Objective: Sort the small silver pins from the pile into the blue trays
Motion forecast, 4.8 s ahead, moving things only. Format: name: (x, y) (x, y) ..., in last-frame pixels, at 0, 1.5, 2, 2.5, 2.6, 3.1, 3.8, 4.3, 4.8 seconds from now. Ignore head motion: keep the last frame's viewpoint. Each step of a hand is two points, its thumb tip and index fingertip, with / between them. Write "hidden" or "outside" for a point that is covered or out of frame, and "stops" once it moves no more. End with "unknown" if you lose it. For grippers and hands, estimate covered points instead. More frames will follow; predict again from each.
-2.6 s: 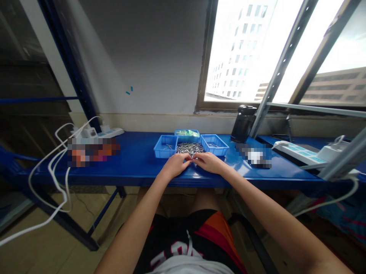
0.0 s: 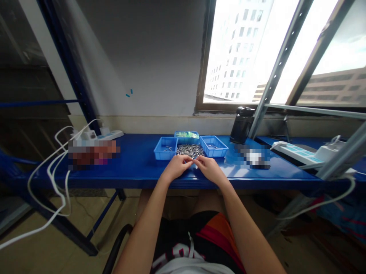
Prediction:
small silver pin: (192, 160) (191, 159) (191, 162) (192, 159) (192, 159) (190, 160) (167, 149) hidden hidden
left hand: (192, 162)/(194, 163) (192, 161)/(192, 161) (192, 165)/(192, 165) (192, 162)/(194, 159) (193, 162)/(194, 159) (191, 164)/(190, 164) (171, 147)/(170, 149) (180, 151)/(179, 151) (182, 158)/(180, 159)

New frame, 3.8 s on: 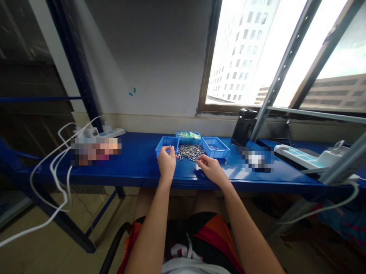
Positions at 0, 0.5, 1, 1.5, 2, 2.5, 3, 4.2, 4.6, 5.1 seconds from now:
small silver pin: hidden hidden hidden (182, 155) (189, 158) (192, 160) stops
left hand: (173, 147)/(172, 149) (182, 152)/(181, 151) (183, 158)/(182, 159) (183, 159)/(181, 160) (190, 161)/(189, 161) (193, 163)/(193, 163) stops

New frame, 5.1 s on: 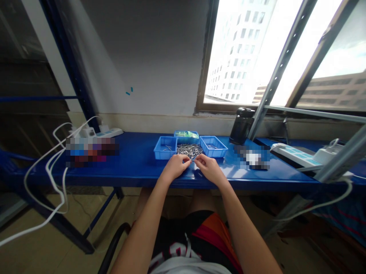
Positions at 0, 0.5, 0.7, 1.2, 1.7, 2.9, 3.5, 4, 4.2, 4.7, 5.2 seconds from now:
small silver pin: (190, 160) (191, 160) (192, 160) (193, 160) (190, 161) (191, 160) (192, 160) (191, 161) (191, 161) (189, 160) (162, 144)
left hand: (191, 162)/(192, 164) (192, 162)/(192, 162) (193, 164)/(195, 161) (195, 165)/(196, 164) (190, 163)/(191, 164) (192, 162)/(192, 162) (192, 162)/(192, 163) (193, 162)/(194, 162) (192, 162)/(193, 164) (190, 162)/(190, 163) (165, 144)/(163, 144)

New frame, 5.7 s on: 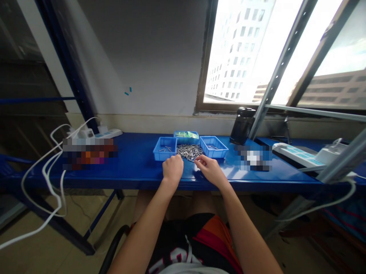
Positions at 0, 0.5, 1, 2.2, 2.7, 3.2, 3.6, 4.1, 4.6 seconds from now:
left hand: (181, 159)/(179, 162) (188, 160)/(189, 163) (188, 163)/(189, 164) (188, 163)/(189, 161) (192, 165)/(193, 168) (191, 164)/(191, 166) (193, 165)/(193, 162) (191, 164)/(193, 162) (189, 165)/(190, 166)

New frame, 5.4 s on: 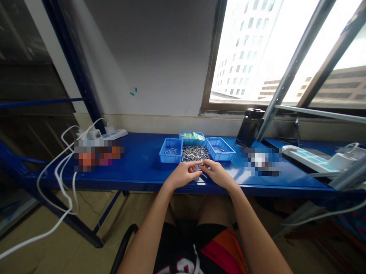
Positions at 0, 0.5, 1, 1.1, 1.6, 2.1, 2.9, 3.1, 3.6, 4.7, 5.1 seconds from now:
small silver pin: (201, 164) (199, 166) (200, 165) (200, 165) (200, 165) (200, 168) (208, 154) hidden hidden hidden hidden
left hand: (201, 173)/(203, 163) (197, 168)/(198, 167) (198, 171)/(199, 173) (198, 171)/(199, 173) (199, 167)/(198, 171) (199, 168)/(196, 175) (194, 164)/(194, 169) (195, 163)/(195, 169) (195, 163)/(196, 169) (199, 167)/(198, 172) (199, 167)/(198, 171)
right hand: (200, 166)/(201, 170) (200, 167)/(200, 169) (201, 165)/(202, 167) (201, 165)/(201, 167) (202, 165)/(201, 166) (199, 169)/(199, 170) (211, 155)/(211, 156) (244, 151)/(238, 153) (203, 160)/(202, 161) (200, 168)/(200, 169) (200, 169)/(199, 170)

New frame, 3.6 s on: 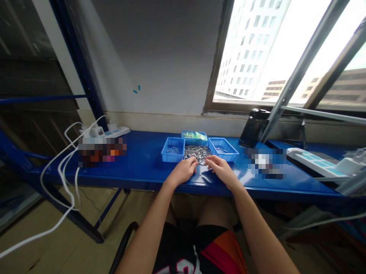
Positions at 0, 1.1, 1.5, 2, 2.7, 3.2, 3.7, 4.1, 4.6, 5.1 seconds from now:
small silver pin: (205, 161) (203, 167) (202, 167) (201, 163) stops
left hand: (198, 163)/(198, 169) (201, 168)/(200, 173) (202, 168)/(200, 172) (199, 168)/(199, 170) (202, 168)/(202, 165) (202, 167)/(203, 164) (199, 170)/(200, 171) (197, 166)/(197, 166) (203, 171)/(203, 167) (198, 166)/(197, 167)
right hand: (206, 161)/(204, 161) (203, 168)/(202, 169) (202, 169)/(202, 170) (203, 167)/(201, 165) (202, 167)/(200, 170) (202, 167)/(200, 171) (205, 166)/(202, 169) (203, 167)/(201, 168) (203, 169)/(201, 172) (205, 165)/(203, 167)

